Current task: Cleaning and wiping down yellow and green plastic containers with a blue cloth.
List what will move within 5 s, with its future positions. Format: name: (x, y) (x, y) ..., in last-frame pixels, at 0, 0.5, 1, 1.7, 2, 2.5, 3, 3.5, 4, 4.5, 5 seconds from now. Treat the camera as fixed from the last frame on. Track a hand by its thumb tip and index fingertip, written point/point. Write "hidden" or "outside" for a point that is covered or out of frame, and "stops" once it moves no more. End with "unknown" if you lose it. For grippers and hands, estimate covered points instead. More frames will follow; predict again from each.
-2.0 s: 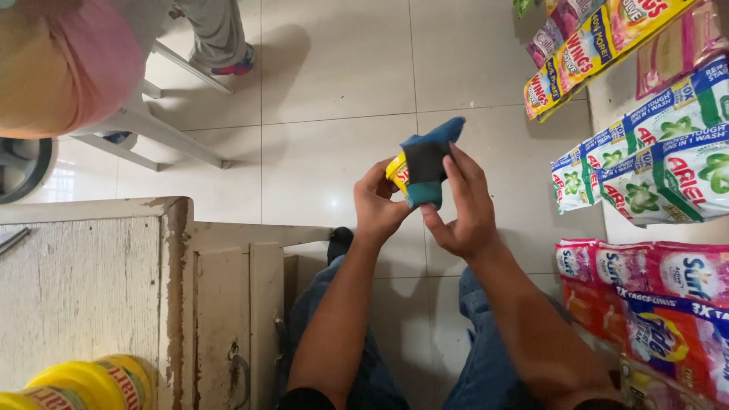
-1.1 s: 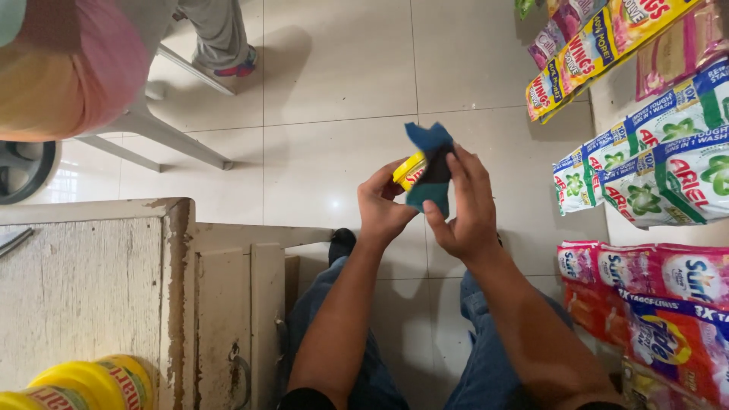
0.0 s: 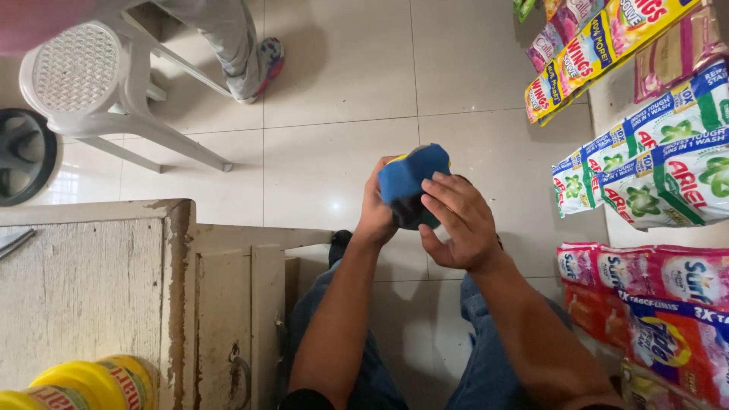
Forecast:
yellow plastic tub with white base: (401, 159) (403, 166) (403, 164) (397, 169) (398, 170) (401, 170) (400, 171) (402, 167) (407, 178) stops
blue, black and teal cloth: (412, 186) (418, 188) (416, 185) (420, 174) (417, 173) (411, 189) (409, 194) (411, 189) (425, 190) stops
left hand: (418, 192)/(411, 164) (424, 203)/(417, 171) (418, 193)/(410, 166) (417, 187)/(399, 167) (416, 187)/(397, 166) (406, 185)/(402, 165) (407, 181)/(406, 158) (396, 173)/(411, 155) stops
right hand: (421, 221)/(424, 198) (431, 209)/(436, 182) (422, 213)/(425, 189) (410, 207)/(421, 173) (408, 212)/(414, 178) (418, 211)/(422, 180) (416, 221)/(417, 192) (416, 225)/(420, 192) (426, 213)/(432, 182) (424, 220)/(435, 178) (422, 214)/(433, 179)

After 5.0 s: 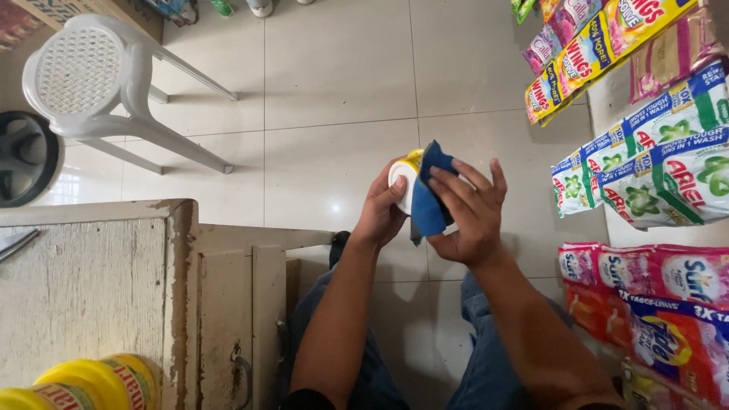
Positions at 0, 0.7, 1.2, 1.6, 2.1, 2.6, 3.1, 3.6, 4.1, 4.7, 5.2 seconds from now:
yellow plastic tub with white base: (406, 178) (407, 175) (406, 170) (406, 169) (405, 166) (406, 166) (403, 164) (402, 167) (403, 166) (397, 162) (395, 162)
blue, black and teal cloth: (431, 194) (430, 191) (426, 189) (427, 187) (424, 186) (423, 185) (420, 184) (417, 187) (420, 183) (418, 178) (417, 184)
right hand: (422, 215)/(433, 180) (419, 226)/(431, 179) (420, 218)/(432, 179) (428, 206)/(435, 175) (423, 210)/(430, 179) (419, 213)/(428, 180) (414, 215)/(423, 182) (414, 218)/(422, 182) (415, 216)/(426, 180) (414, 216)/(418, 182) (416, 219)/(417, 188)

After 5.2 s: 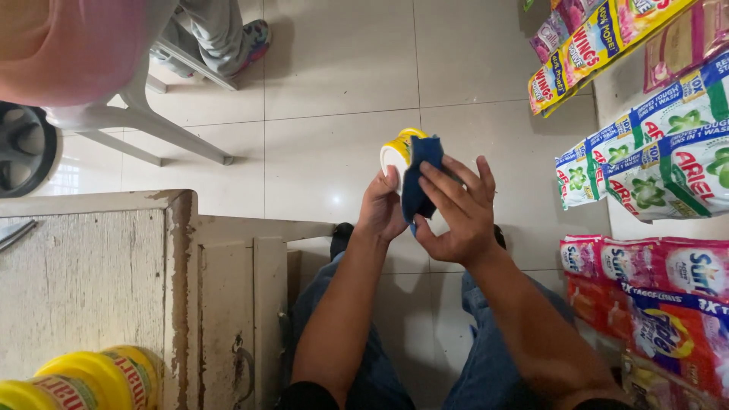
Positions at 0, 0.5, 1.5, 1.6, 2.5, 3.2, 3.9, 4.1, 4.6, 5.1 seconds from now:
yellow plastic tub with white base: (398, 155) (405, 160) (410, 162) (407, 160) (412, 159) (410, 174) (406, 168) (402, 169) (407, 176) (402, 169)
blue, black and teal cloth: (420, 178) (429, 171) (437, 175) (434, 178) (435, 180) (439, 187) (427, 189) (427, 189) (435, 185) (426, 171)
left hand: (388, 167)/(419, 148) (399, 172)/(423, 149) (412, 177)/(419, 151) (409, 175)/(418, 150) (412, 178)/(421, 150) (416, 187)/(427, 154) (408, 185)/(423, 153) (408, 184)/(424, 155) (413, 185)/(425, 149) (405, 179)/(422, 153)
right hand: (419, 213)/(421, 181) (428, 208)/(430, 176) (437, 197)/(445, 167) (429, 207)/(435, 175) (438, 203)/(441, 177) (432, 218)/(439, 172) (432, 215)/(435, 179) (427, 221)/(431, 185) (429, 212)/(437, 174) (414, 209)/(433, 155)

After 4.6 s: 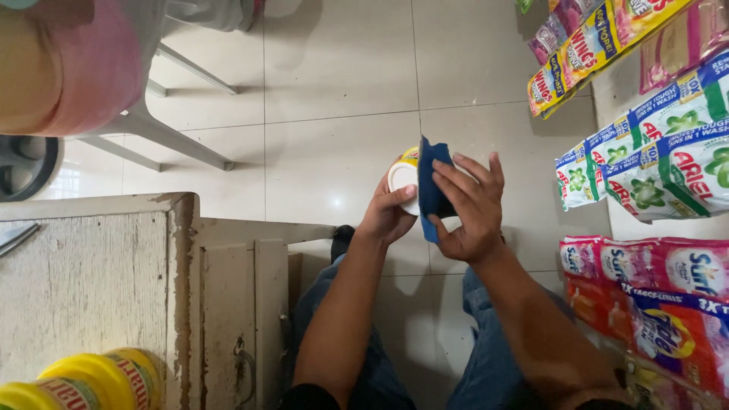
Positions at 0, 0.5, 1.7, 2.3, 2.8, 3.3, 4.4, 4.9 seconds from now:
blue, black and teal cloth: (433, 186) (424, 172) (433, 179) (421, 187) (434, 190) (433, 182) (433, 168) (419, 171)
left hand: (411, 185)/(423, 150) (403, 180)/(420, 154) (410, 182)/(414, 152) (398, 176)/(416, 157) (422, 190)/(428, 163) (428, 191)/(430, 161) (437, 198)/(431, 171) (428, 196)/(411, 169)
right hand: (427, 212)/(435, 175) (412, 210)/(431, 156) (436, 206)/(429, 180) (428, 207)/(423, 182) (434, 200)/(439, 159) (424, 197)/(426, 169) (452, 178)/(447, 156) (434, 192)/(431, 163)

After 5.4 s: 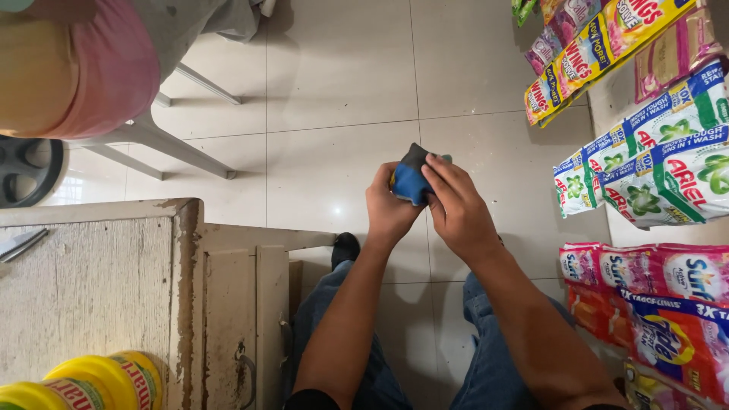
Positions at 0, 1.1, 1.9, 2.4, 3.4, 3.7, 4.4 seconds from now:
yellow plastic tub with white base: (393, 180) (387, 181) (390, 176) (390, 172) (391, 165) (394, 155) (396, 141)
blue, black and teal cloth: (415, 177) (410, 177) (411, 183) (409, 196) (401, 192) (397, 187) (393, 176)
left hand: (430, 190)/(407, 169) (419, 186)/(398, 165) (414, 184)/(404, 169) (406, 184)/(407, 177) (384, 172)/(403, 167) (373, 180)/(401, 159) (370, 174)/(400, 150)
right hand: (430, 194)/(423, 166) (408, 217)/(404, 196) (417, 219)/(415, 191) (421, 220)/(426, 180) (416, 222)/(416, 185) (415, 216)/(418, 178) (403, 215)/(411, 176)

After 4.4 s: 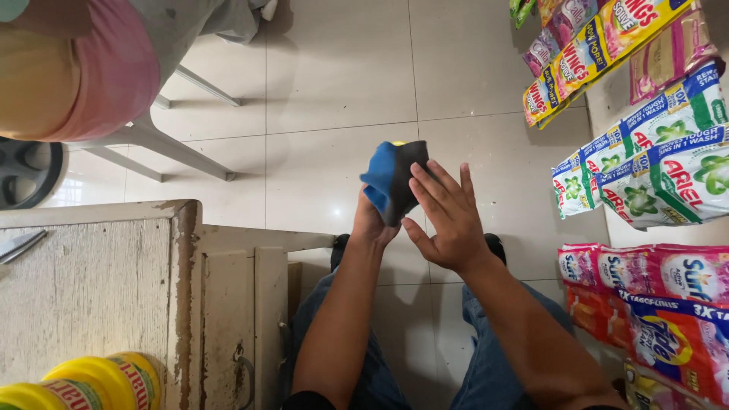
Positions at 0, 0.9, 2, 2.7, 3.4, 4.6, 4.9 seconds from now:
blue, black and teal cloth: (394, 180) (393, 179) (414, 189) (414, 189) (415, 186) (408, 187) (408, 188)
left hand: (371, 177)/(401, 153) (369, 174)/(400, 154) (405, 188)/(415, 162) (394, 189)/(414, 161) (405, 196)/(411, 159) (395, 190)/(408, 159) (390, 189)/(406, 159)
right hand: (404, 219)/(412, 180) (414, 211)/(419, 172) (427, 207)/(433, 166) (422, 221)/(430, 165) (422, 217)/(426, 167) (417, 221)/(423, 178) (419, 221)/(425, 180)

